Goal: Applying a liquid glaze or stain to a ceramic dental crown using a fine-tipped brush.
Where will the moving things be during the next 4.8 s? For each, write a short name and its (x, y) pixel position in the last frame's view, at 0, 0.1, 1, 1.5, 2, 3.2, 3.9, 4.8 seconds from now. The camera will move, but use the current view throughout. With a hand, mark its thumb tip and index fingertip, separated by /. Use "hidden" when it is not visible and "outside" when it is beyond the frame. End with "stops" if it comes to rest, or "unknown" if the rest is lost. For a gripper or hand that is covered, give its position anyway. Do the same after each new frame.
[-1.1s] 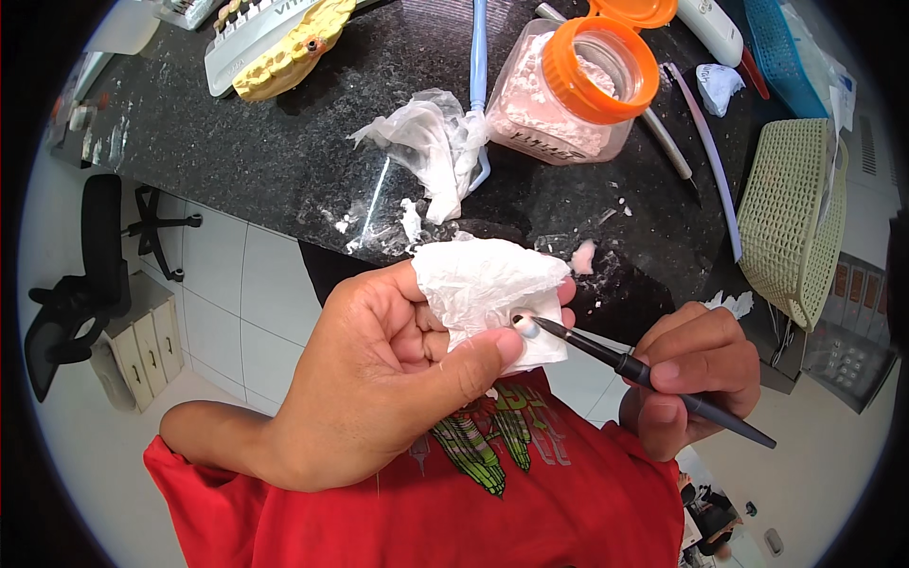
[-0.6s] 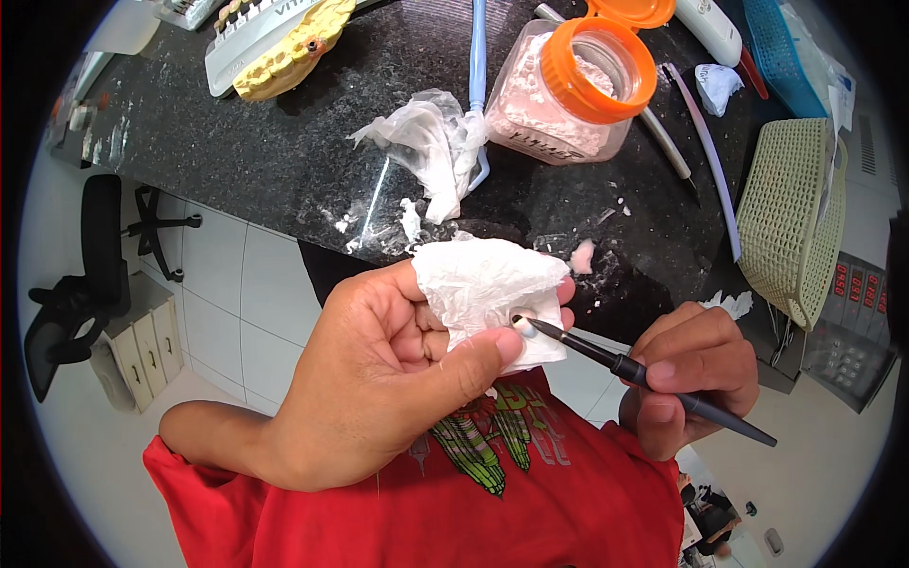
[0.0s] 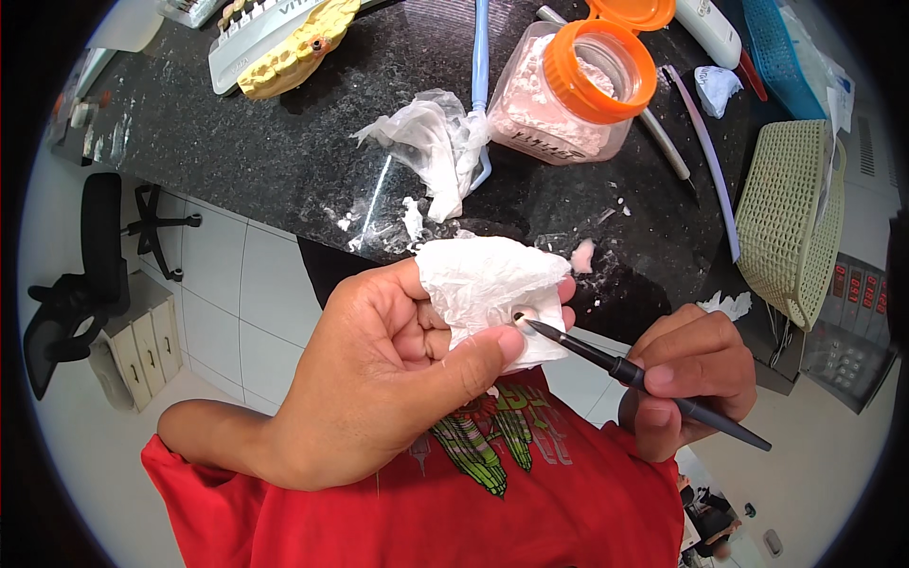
black fine-tipped brush: (642, 379) (647, 379) (646, 387) (627, 392) (624, 394) (676, 356) (670, 370) (710, 357)
white folded tissue: (491, 294) (493, 295) (494, 287) (493, 289) hidden (504, 294) (496, 297) (512, 282)
white ceramic dental crown: (524, 322) (526, 324) (530, 311) (530, 311) hidden (546, 311) (539, 320) (547, 314)
left hand: (515, 336)/(529, 258) (515, 336)/(529, 258) (503, 343)/(509, 262) (506, 342)/(516, 259) unknown
right hand: (622, 393)/(657, 372) (627, 393)/(662, 371) (628, 403)/(665, 392) (605, 399)/(634, 394) (601, 406)/(629, 399) (557, 369)/(604, 308) (557, 350)/(580, 340) (538, 363)/(641, 361)

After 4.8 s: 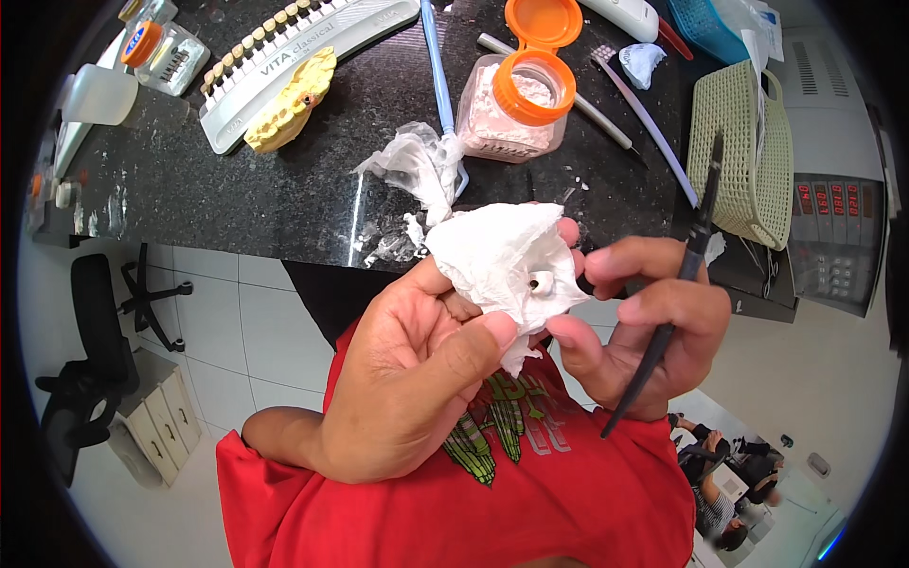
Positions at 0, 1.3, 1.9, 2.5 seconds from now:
black fine-tipped brush: (683, 284) (667, 287) (664, 286) (653, 295)
white ceramic dental crown: (540, 283) (540, 290) (555, 295) (550, 296)
left hand: (530, 318)/(522, 218) (523, 337)/(517, 235) (527, 347)/(520, 241) (524, 347)/(522, 240)
right hand: (543, 327)/(626, 302) (521, 327)/(600, 310) (534, 311)/(605, 309) (537, 314)/(597, 322)

